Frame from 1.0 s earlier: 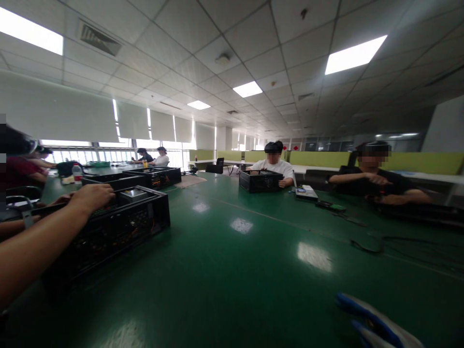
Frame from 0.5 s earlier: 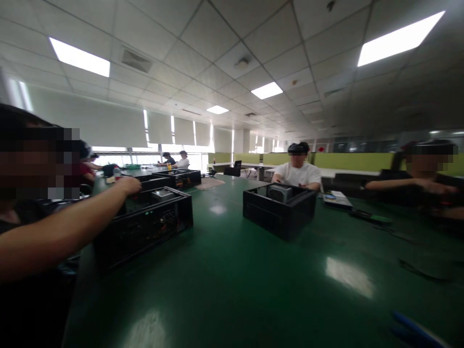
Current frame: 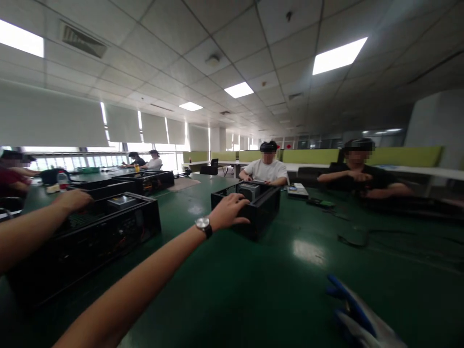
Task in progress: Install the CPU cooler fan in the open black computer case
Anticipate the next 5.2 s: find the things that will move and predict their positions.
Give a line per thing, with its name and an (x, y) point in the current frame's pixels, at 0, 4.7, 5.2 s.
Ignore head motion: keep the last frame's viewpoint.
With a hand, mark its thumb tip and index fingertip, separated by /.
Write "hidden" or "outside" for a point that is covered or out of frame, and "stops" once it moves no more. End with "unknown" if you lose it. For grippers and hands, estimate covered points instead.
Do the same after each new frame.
open black computer case: (246, 208) (57, 247) (57, 247)
left hand: (249, 224)/(250, 207) outside outside

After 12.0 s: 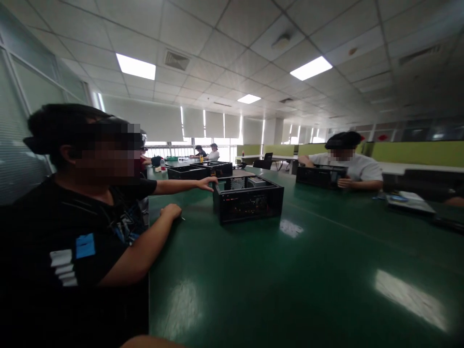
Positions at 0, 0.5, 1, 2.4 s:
open black computer case: (320, 177) (320, 177) (320, 177) outside

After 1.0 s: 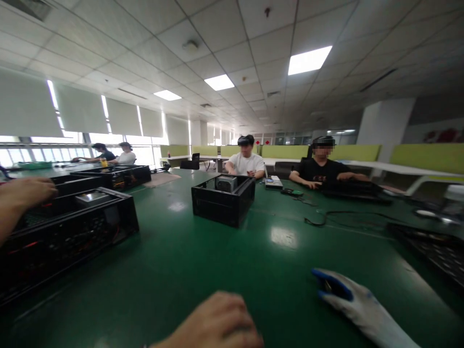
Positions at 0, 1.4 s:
open black computer case: (223, 198) outside
small metal screws: (328, 285) (351, 271)
left hand: outside/(263, 335) (179, 343)/(226, 315)
right hand: (324, 291)/(316, 275) (354, 295)/(338, 247)

